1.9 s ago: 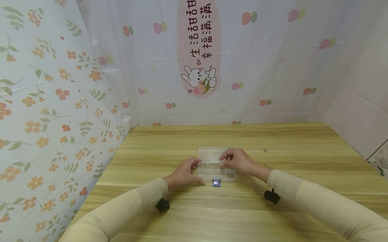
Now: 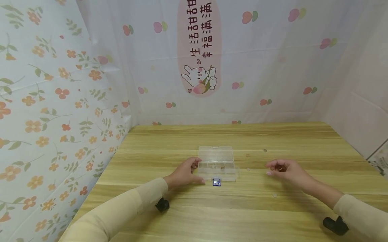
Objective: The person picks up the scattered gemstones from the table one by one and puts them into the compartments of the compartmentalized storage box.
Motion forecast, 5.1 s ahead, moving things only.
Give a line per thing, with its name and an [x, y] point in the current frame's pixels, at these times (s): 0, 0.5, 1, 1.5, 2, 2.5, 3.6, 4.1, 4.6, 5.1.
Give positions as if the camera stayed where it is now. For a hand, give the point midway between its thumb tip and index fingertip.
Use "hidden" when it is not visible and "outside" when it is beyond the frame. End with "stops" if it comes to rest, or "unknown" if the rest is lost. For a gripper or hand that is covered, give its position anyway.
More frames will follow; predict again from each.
small clear gemstone: [275, 194] [275, 194] [275, 194] [275, 194] [275, 194] [274, 196] [262, 178] [250, 167] [240, 162] [233, 162]
right hand: [269, 170] [274, 184] [278, 193] [277, 196] [277, 197] [277, 197] [265, 180] [253, 169] [242, 164] [235, 163]

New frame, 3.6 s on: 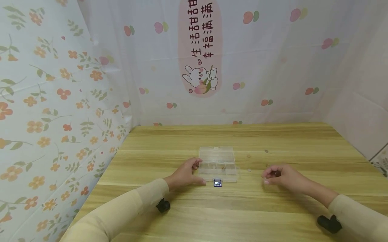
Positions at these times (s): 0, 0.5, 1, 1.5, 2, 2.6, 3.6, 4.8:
small clear gemstone: [264, 179] [251, 168] [241, 163] [234, 163] [230, 164] [230, 165] [230, 165] [233, 167]
right hand: [267, 181] [254, 170] [243, 164] [236, 163] [234, 165] [233, 166] [233, 166] [255, 159]

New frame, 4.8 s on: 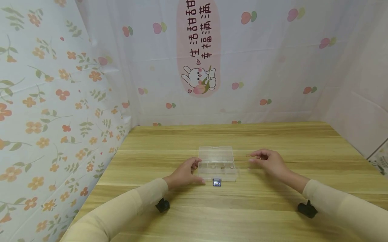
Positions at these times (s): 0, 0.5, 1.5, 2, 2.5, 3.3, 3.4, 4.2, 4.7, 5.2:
small yellowish gemstone: hidden hidden [266, 165] [266, 165] [265, 165] [265, 165] [265, 165] [258, 162] [250, 162] [240, 162]
right hand: [253, 159] [267, 160] [269, 165] [268, 166] [267, 167] [268, 167] [268, 167] [261, 164] [253, 163] [243, 162]

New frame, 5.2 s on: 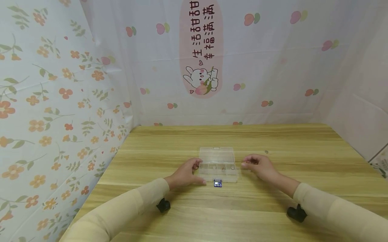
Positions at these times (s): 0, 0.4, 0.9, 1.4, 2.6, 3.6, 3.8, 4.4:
small yellowish gemstone: [242, 163] [234, 161] [220, 161] [211, 163] [202, 172] [201, 173] [201, 173] [206, 175]
right hand: [245, 163] [235, 162] [222, 163] [213, 165] [203, 173] [202, 175] [202, 175] [207, 168]

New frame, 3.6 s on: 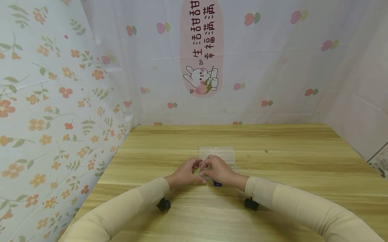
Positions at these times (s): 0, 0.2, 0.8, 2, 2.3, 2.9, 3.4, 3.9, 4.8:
right hand: [202, 174] [202, 174] [207, 168] [234, 156] [241, 152] [260, 146] [267, 145] [269, 148] [268, 151]

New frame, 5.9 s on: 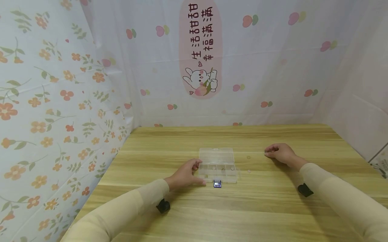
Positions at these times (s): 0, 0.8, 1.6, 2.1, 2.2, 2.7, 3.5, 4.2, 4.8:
small gray gemstone: [265, 153] [265, 151] [255, 152] [248, 153] [246, 154] [237, 157] [223, 162] [213, 167] [210, 172]
right hand: [267, 153] [267, 152] [257, 152] [251, 153] [249, 154] [240, 159] [226, 164] [215, 169] [211, 174]

